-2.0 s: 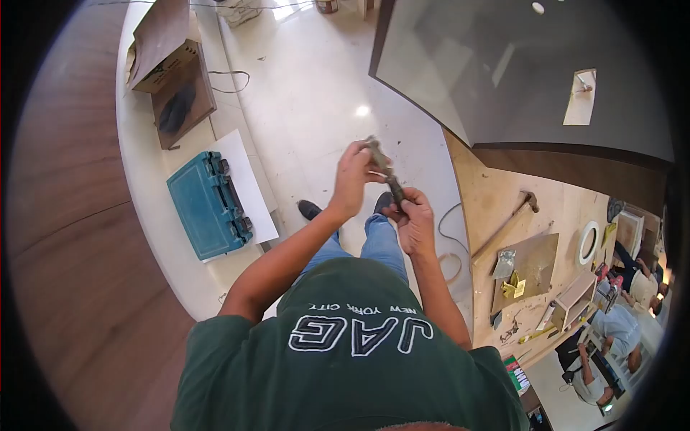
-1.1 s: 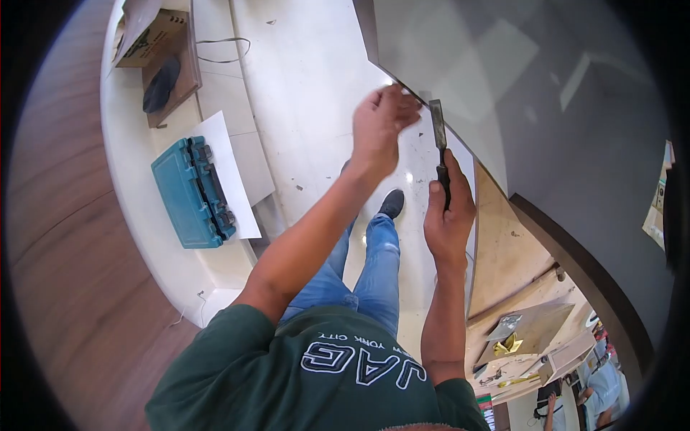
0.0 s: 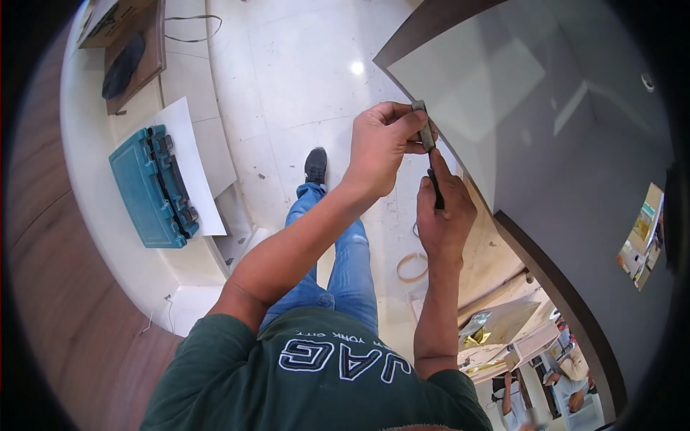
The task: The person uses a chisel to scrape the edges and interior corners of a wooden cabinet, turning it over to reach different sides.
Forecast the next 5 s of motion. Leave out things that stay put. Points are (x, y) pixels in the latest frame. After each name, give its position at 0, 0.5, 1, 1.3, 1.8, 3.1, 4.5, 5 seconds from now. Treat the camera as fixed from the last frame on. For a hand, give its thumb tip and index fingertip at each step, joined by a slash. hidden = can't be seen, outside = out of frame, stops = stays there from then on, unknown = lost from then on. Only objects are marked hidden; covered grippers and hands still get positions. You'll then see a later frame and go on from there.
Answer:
black-handled chisel: (430, 155) (428, 151) (427, 148) (426, 146) (425, 142) (420, 143) (419, 138) (418, 134)
left hand: (422, 109)/(424, 112) (420, 105)/(421, 110) (419, 102)/(419, 107) (417, 101)/(418, 106) (412, 93)/(373, 58) (414, 97)/(401, 90) (409, 92)/(414, 101) (406, 88)/(412, 99)
right hand: (428, 177)/(436, 146) (427, 174)/(435, 142) (426, 170)/(432, 140) (426, 168)/(432, 138) (423, 164)/(431, 135) (419, 161)/(427, 134) (419, 160)/(425, 131) (416, 157)/(422, 127)

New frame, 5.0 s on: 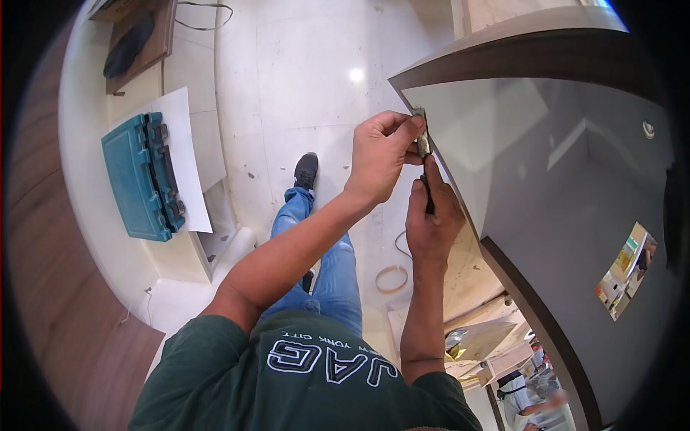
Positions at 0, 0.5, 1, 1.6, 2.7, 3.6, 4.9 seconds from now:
left hand: (420, 116)/(423, 126) (417, 114)/(420, 124) (418, 110)/(421, 123) (417, 108)/(419, 122) (414, 109)/(418, 120) (413, 104)/(417, 115) (410, 102)/(416, 117)

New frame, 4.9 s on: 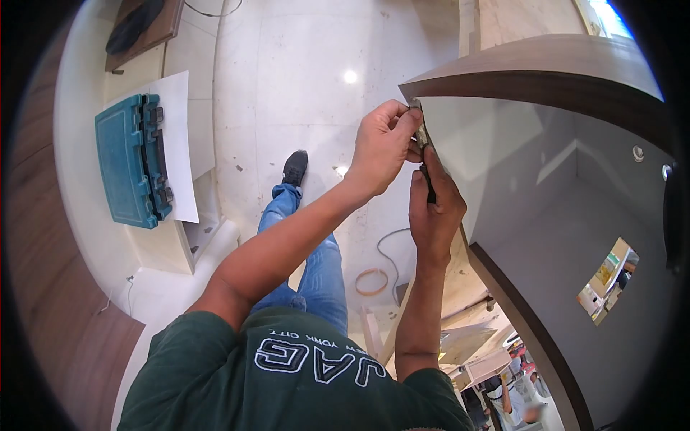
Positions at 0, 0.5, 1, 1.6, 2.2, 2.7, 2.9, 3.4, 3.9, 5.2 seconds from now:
black-handled chisel: (423, 151) (423, 148) (423, 151) (425, 151) (414, 221) (358, 250) (357, 247) (352, 242) (355, 241) (427, 170)
left hand: (417, 106)/(420, 121) (420, 105)/(423, 119) (420, 106)/(422, 118) (425, 103)/(424, 116) (419, 97)/(409, 109) (423, 99)/(411, 99) (408, 91)/(404, 93) (424, 113)/(418, 107) (411, 98)/(409, 102) (431, 126)/(427, 131)
right hand: (420, 172)/(429, 146) (421, 168)/(431, 142) (421, 170)/(430, 146) (422, 169)/(433, 145) (406, 237)/(419, 220) (356, 260)/(362, 246) (354, 257)/(361, 243) (350, 253)/(355, 240) (352, 252)/(356, 239) (422, 188)/(433, 165)

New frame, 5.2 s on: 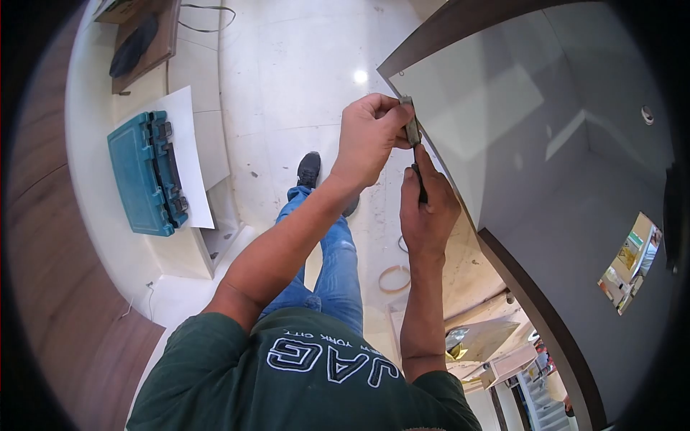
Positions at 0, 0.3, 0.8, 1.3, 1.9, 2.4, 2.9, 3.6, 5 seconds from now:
black-handled chisel: (415, 150) (416, 154) (412, 144) (410, 139) (407, 131) (407, 129) (429, 197) (408, 236) (398, 257)
left hand: (411, 104)/(411, 110) (410, 107)/(411, 113) (406, 97)/(406, 104) (402, 92)/(401, 100) (399, 84)/(397, 95) (399, 81)/(395, 92) (402, 79)/(390, 80) (387, 73)/(391, 76) (364, 76)/(376, 64)
right hand: (413, 170)/(421, 144) (412, 174)/(419, 148) (410, 166)/(417, 139) (408, 159)/(415, 132) (409, 153)/(414, 129) (408, 148)/(416, 128) (423, 212)/(429, 189) (402, 252)/(410, 231) (391, 270)/(396, 254)

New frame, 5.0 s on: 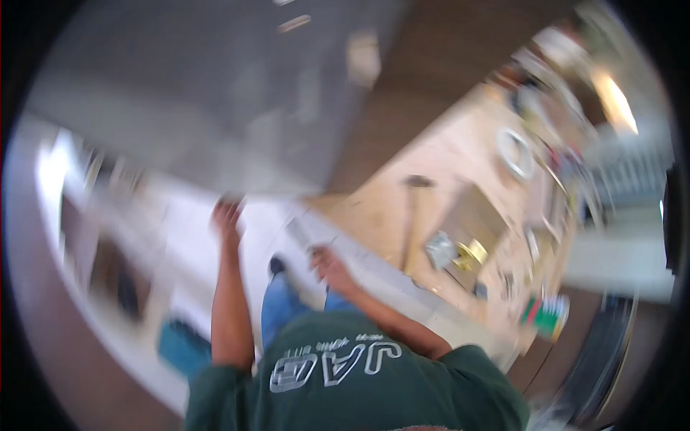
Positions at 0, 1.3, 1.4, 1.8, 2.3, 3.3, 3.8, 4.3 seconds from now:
black-handled chisel: (310, 249) (286, 257) (265, 253) (223, 229) (222, 217) (218, 215) stops
left hand: (225, 203)/(225, 193) (242, 221)/(253, 218) (245, 229)/(255, 228) (234, 213)/(239, 224) (232, 204)/(235, 214) stops
right hand: (314, 258)/(310, 249) (277, 267)/(289, 256) (255, 259)/(266, 250) (219, 235)/(232, 226) (215, 223)/(229, 218) (212, 221)/(226, 215) stops

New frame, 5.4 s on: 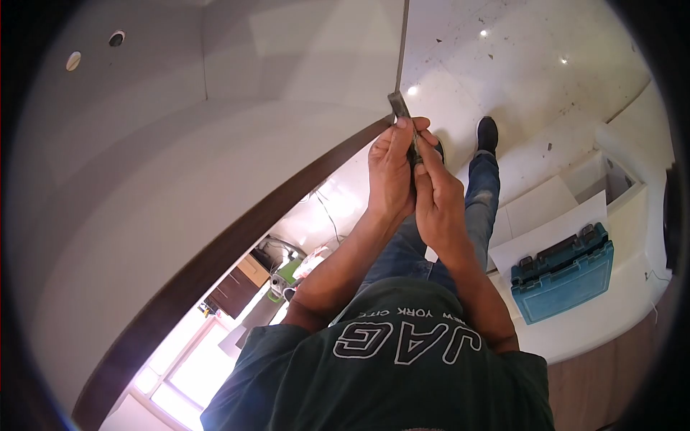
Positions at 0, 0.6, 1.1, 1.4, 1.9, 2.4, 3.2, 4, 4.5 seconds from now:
black-handled chisel: (413, 147) (414, 143) (415, 137) (416, 134) (415, 124) (410, 115) (407, 107) (488, 222) (513, 210)
left hand: (400, 117)/(424, 123) (401, 112)/(425, 123) (400, 108)/(423, 120) (396, 105)/(420, 114) (395, 114)/(394, 95) (327, 129)/(354, 90) (337, 114)/(354, 94) (472, 129)/(465, 91) (394, 50)/(370, 56)
right hand: (422, 163)/(418, 133) (425, 160)/(418, 129) (426, 154)/(420, 125) (425, 150)/(422, 122) (425, 138)/(423, 100) (406, 113)/(403, 85) (403, 102)/(400, 78) (493, 204)/(488, 191) (511, 215)/(499, 195)

